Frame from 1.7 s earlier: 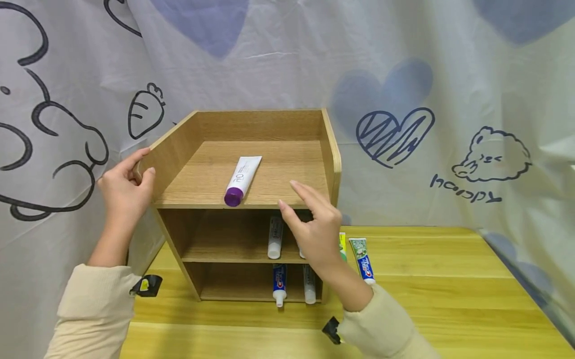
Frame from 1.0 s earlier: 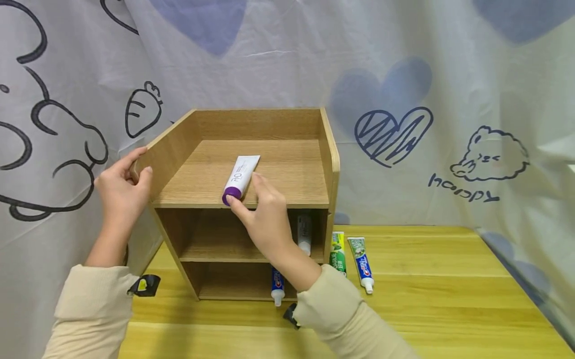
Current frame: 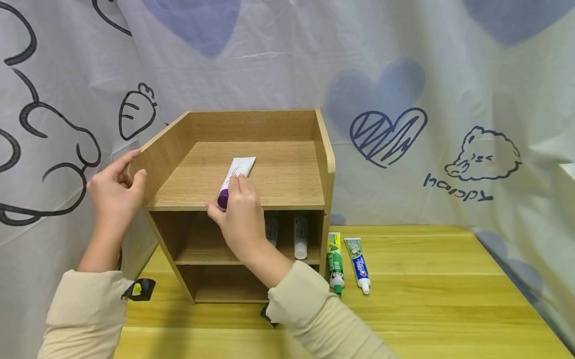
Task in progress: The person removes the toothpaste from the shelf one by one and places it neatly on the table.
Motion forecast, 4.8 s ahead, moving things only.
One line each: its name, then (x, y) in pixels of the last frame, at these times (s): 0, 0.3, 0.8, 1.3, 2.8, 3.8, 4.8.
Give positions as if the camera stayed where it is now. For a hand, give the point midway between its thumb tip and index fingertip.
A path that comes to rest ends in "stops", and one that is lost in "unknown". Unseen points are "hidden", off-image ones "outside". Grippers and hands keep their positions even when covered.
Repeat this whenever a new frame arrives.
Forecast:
white toothpaste tube with purple cap: (235, 179) (235, 179) (236, 179) (236, 178) (259, 168) (301, 146) (341, 147)
right hand: (221, 189) (224, 189) (235, 188) (238, 186) (264, 174) (305, 155) (345, 155)

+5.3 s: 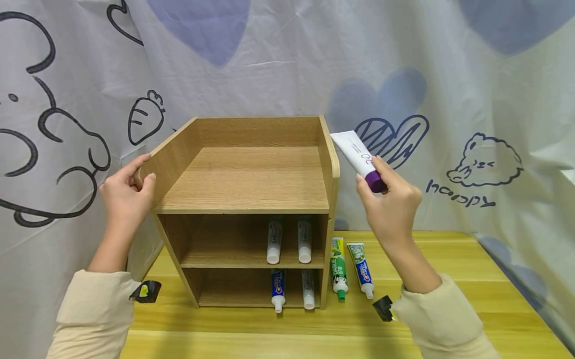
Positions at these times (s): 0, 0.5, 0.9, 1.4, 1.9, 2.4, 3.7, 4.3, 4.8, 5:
white toothpaste tube with purple cap: (358, 159) (372, 169) (379, 178) (383, 191) (386, 202) (386, 217) (390, 245) (393, 252) (392, 255) (391, 256)
right hand: (361, 166) (374, 178) (380, 187) (384, 200) (387, 212) (386, 227) (389, 253) (392, 258) stops

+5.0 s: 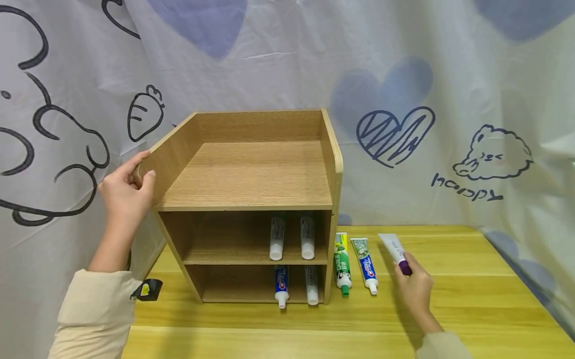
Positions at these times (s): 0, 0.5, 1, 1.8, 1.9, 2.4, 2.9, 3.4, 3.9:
right hand: (393, 255) (392, 258) (395, 260) (389, 266) (388, 266) (386, 266) (386, 265) (388, 253) (381, 249)

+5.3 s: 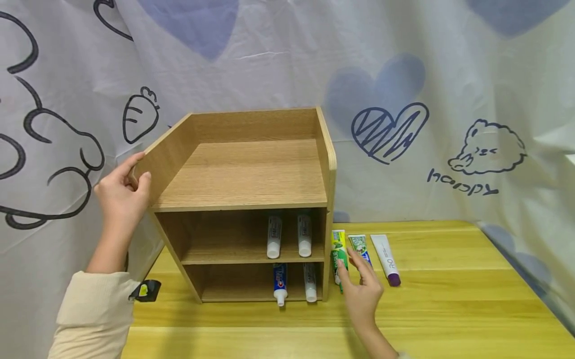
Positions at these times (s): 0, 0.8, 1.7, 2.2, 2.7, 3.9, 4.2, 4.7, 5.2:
green and white toothpaste tube with white cap: (305, 233) (305, 233) (305, 233) (304, 235) (304, 237) (305, 243) (308, 248) (309, 250) (315, 247)
right hand: (340, 252) (311, 252) (300, 245) (301, 246) (303, 252) (309, 256) (312, 260) (320, 263) (336, 257)

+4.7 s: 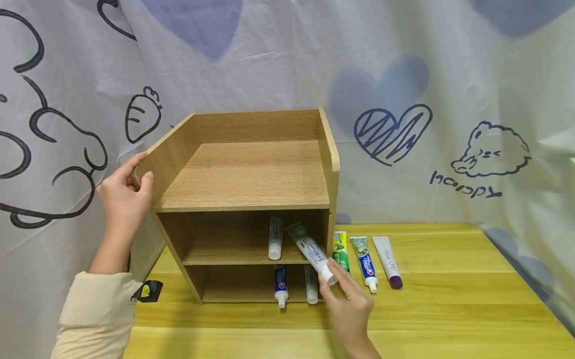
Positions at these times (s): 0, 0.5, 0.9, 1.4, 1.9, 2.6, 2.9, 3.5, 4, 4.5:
green and white toothpaste tube with white cap: (311, 251) (316, 248) (315, 251) (322, 250) (334, 251) (354, 256) (365, 257) (388, 258) (398, 243) (403, 237)
right hand: (322, 264) (338, 258) (341, 255) (349, 250) (364, 247) (386, 251) (397, 253) (419, 254) (425, 248) (425, 246)

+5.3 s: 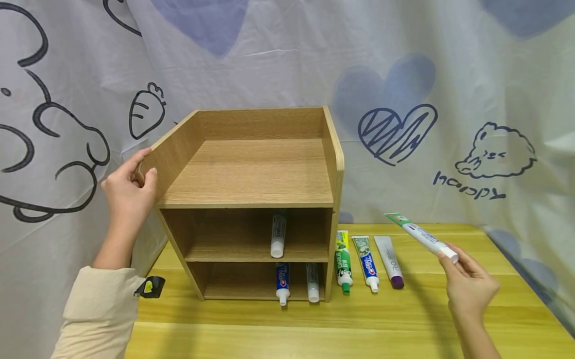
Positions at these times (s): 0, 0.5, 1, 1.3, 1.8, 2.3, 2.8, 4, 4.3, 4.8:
green and white toothpaste tube with white cap: (421, 236) (420, 239) (421, 248) (423, 253) (422, 259) (417, 259) stops
right hand: (435, 244) (433, 248) (430, 251) (429, 254) (427, 260) (420, 260) (418, 269) (411, 254) (405, 251) (395, 251)

